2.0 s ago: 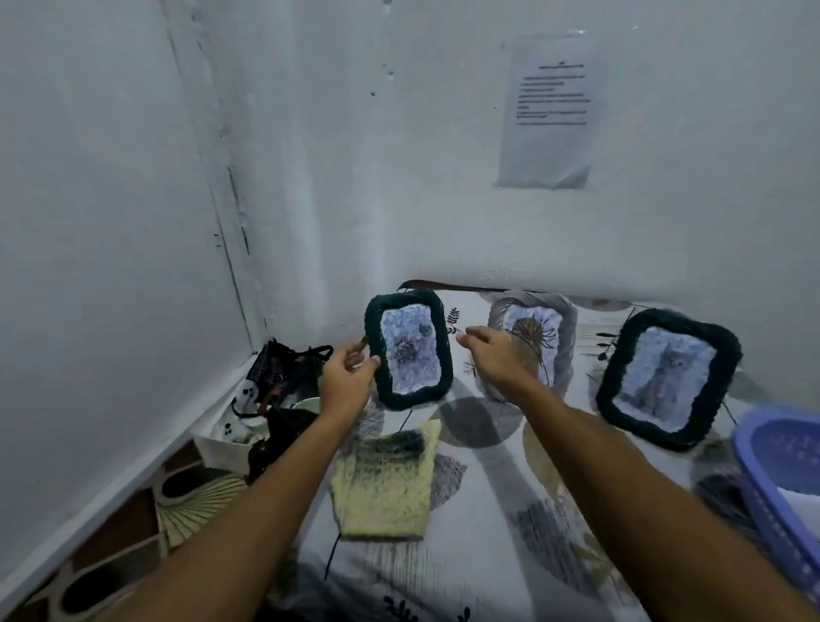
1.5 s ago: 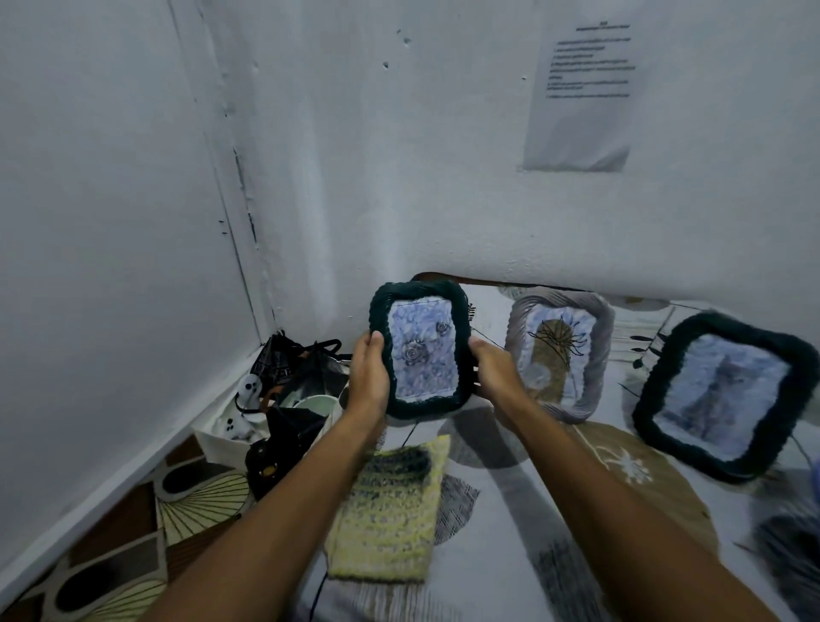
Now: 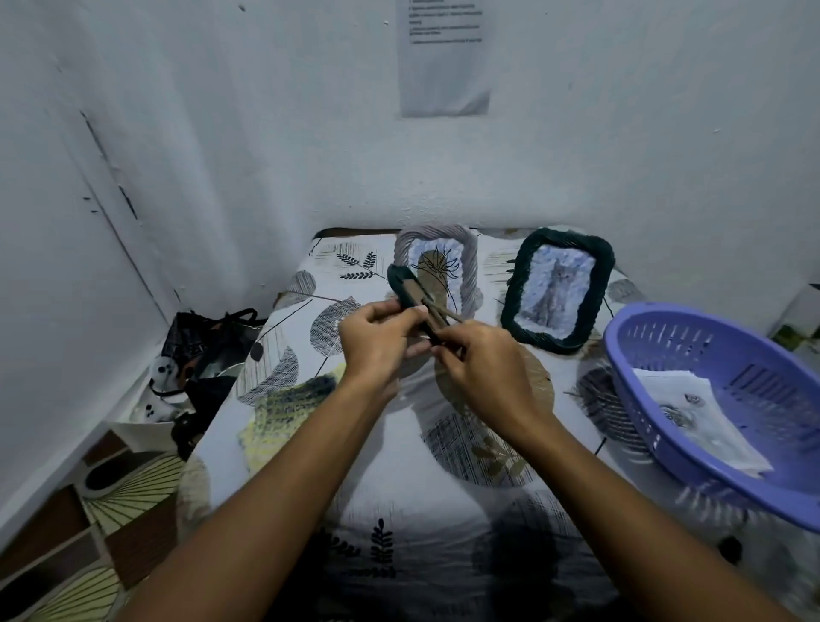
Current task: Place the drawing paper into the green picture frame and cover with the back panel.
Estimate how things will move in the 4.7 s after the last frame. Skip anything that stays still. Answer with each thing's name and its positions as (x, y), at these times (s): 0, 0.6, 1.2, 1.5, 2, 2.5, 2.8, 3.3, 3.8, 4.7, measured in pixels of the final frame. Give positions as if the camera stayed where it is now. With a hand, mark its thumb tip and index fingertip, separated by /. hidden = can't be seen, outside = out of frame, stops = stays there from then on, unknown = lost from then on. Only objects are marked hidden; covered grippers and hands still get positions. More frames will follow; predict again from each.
green picture frame: (416, 303) (447, 401) (447, 413) stops
brown back panel with stand: (423, 303) (447, 396) (447, 409) stops
left hand: (424, 312)/(410, 308) (391, 379)/(398, 372) (396, 386)/(396, 385) (395, 384)/(393, 382) (444, 402)/(418, 390) (442, 419)/(419, 391) (442, 416)/(420, 391) (409, 360)/(394, 368) (416, 362)/(404, 365) (406, 364)/(400, 370)
right hand: (431, 341)/(428, 330) (485, 374)/(485, 388) (488, 392)/(492, 400) (484, 391)/(494, 401) (451, 396)/(484, 397) (455, 410)/(487, 390) (455, 408)/(483, 393) (472, 360)/(478, 362) (463, 363)/(471, 368) (475, 363)/(475, 367)

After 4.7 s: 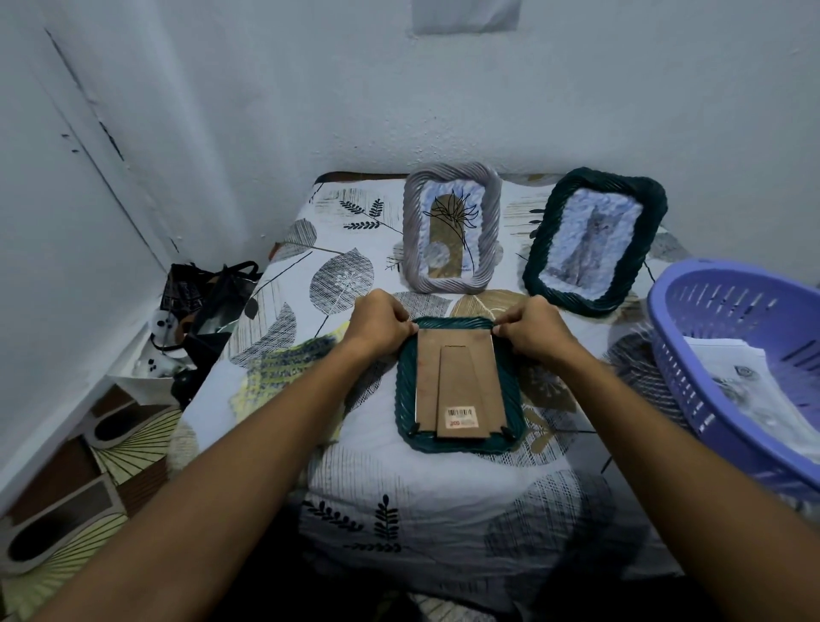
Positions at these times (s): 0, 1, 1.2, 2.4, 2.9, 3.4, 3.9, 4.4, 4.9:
yellow knitted cloth: (284, 378) (284, 378) (284, 378) (284, 378) (284, 378) (284, 378) (296, 370) (298, 327) (290, 335)
left hand: (416, 326)/(409, 331) (426, 426)/(401, 415) (425, 425)/(401, 416) (403, 422)/(397, 404) (404, 419)/(394, 408) (355, 405)/(344, 359) (296, 427)/(301, 383) (296, 375)/(298, 339) (388, 375)/(386, 345)
right hand: (494, 325)/(493, 329) (495, 424)/(511, 422) (502, 425)/(514, 423) (521, 421)/(520, 405) (512, 422)/(520, 409) (437, 371)/(440, 342) (302, 413)/(311, 387) (301, 360)/(305, 340) (466, 328)/(462, 313)

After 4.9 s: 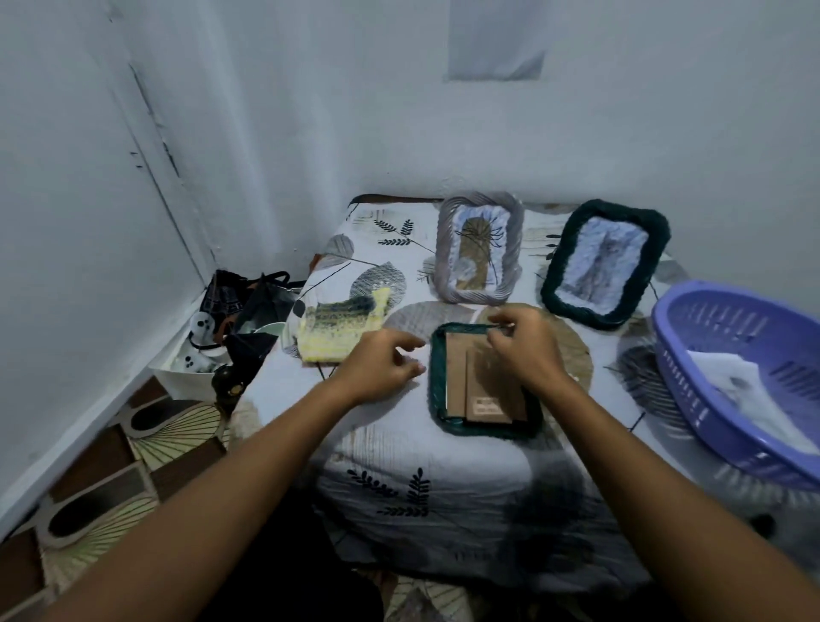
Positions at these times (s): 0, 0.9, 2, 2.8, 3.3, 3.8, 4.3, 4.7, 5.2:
green picture frame: (484, 380) (446, 384) stops
brown back panel with stand: (483, 377) (446, 382) (439, 382) (446, 377) (445, 377) (445, 369) (456, 367) (507, 369) (542, 387)
left hand: (423, 367)/(421, 343) (392, 384)/(397, 369) (405, 369)/(408, 377) (407, 363)/(407, 360) (412, 373)/(412, 364) (410, 370)/(414, 360) (420, 358)/(425, 361) (428, 361)/(428, 363) (481, 411)/(468, 364)
right hand: (492, 330)/(488, 318) (511, 387)/(503, 384) (456, 381)/(458, 381) (462, 368)/(465, 370) (463, 362)/(465, 368) (477, 363)/(475, 368) (490, 371)/(488, 367) (538, 373)/(535, 368) (571, 382)/(570, 380)

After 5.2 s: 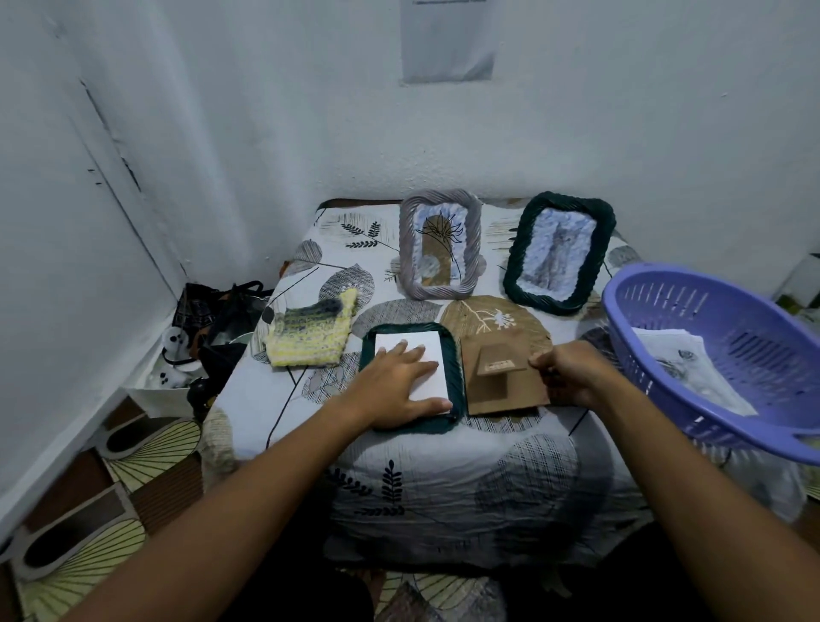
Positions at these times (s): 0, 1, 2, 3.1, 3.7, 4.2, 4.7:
white paper with flower drawing: (415, 368) (415, 368) (415, 368) (410, 372) (414, 363) (426, 342) (546, 342)
purple plastic basket: (717, 359) (717, 359) (717, 359) (717, 359) (717, 359) (717, 359) (749, 356)
left hand: (447, 401)/(434, 357) (450, 421)/(435, 360) (408, 414)/(397, 357) (407, 417)/(398, 360) (401, 370)/(385, 338) (408, 345)/(401, 333) (522, 347)/(513, 331)
right hand: (532, 366)/(531, 364) (494, 387)/(496, 361) (457, 362)/(445, 362) (446, 358)/(446, 348) (443, 360)/(445, 349) (452, 342)/(456, 330) (615, 342)/(634, 327)

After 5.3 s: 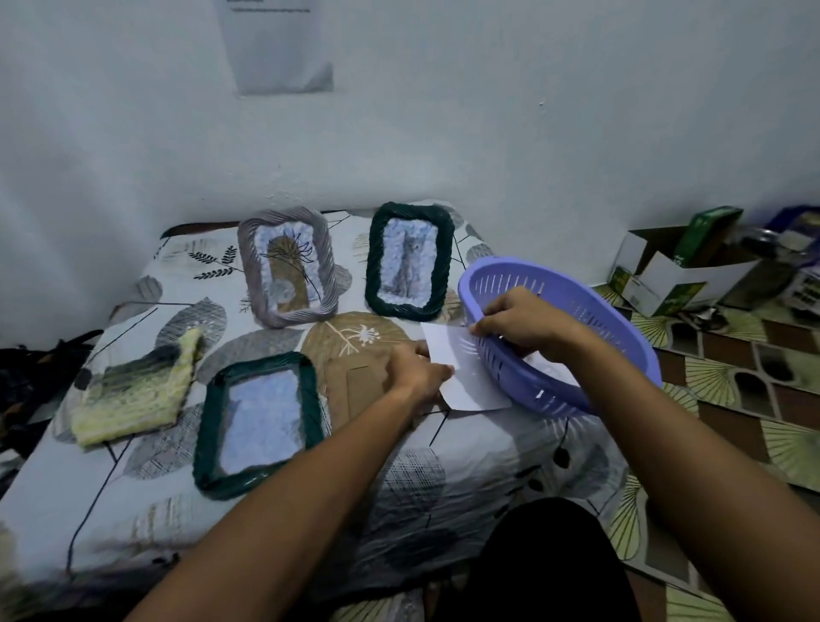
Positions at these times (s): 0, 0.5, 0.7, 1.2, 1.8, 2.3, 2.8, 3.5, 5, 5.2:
white paper with grey drawing: (555, 369) (555, 369) (555, 369) (524, 358) (523, 351) (497, 288) (259, 348) (258, 382) (255, 417) (254, 417)
purple plastic basket: (560, 337) (552, 340) (551, 341) (551, 345) (551, 345) (536, 338) stops
left hand: (454, 370)/(441, 357) (459, 369)/(444, 364) (435, 339)/(421, 348) (476, 337)/(460, 341) (474, 337)/(460, 341) (439, 284)/(440, 294) (258, 324)/(279, 319) (241, 382)/(231, 358) (231, 464)/(242, 399) (226, 467)/(239, 391)
right hand: (473, 330)/(483, 341) (459, 345)/(473, 355) (454, 341)/(472, 356) (518, 362)/(547, 340) (543, 348)/(559, 328) (489, 273)/(500, 271) (272, 309)/(267, 334) (286, 380)/(293, 358) (285, 440)/(279, 388) (283, 442)/(277, 393)

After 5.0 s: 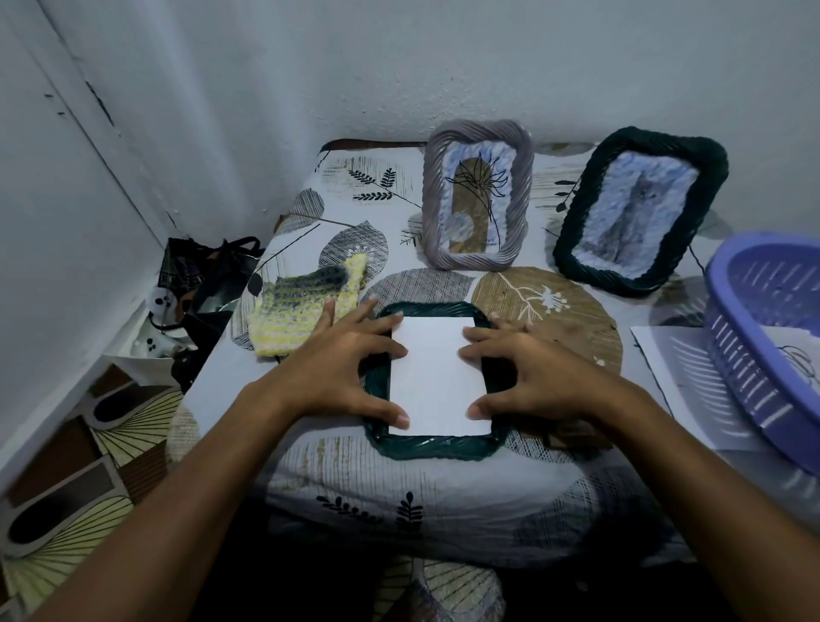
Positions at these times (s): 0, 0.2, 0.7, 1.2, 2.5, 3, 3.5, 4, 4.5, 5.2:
brown back panel with stand: (568, 423) (568, 423) (568, 423) (568, 423) (568, 423) (564, 383) (567, 385) (572, 373) (560, 336) (456, 349)
left hand: (411, 425)/(411, 345) (406, 426)/(409, 335) (403, 427)/(406, 335) (400, 428)/(409, 332) (437, 416)/(437, 331) (469, 430)/(467, 356) (470, 432)/(466, 358) (468, 431)/(467, 357) (465, 428)/(465, 355) (412, 346)/(413, 323)
right hand: (464, 410)/(454, 343) (462, 411)/(452, 350) (461, 414)/(452, 334) (468, 422)/(453, 333) (467, 426)/(452, 333) (565, 358)/(568, 361) (537, 387)/(575, 389) (565, 351)/(587, 359) (583, 316)/(563, 316) (460, 346)/(485, 311)

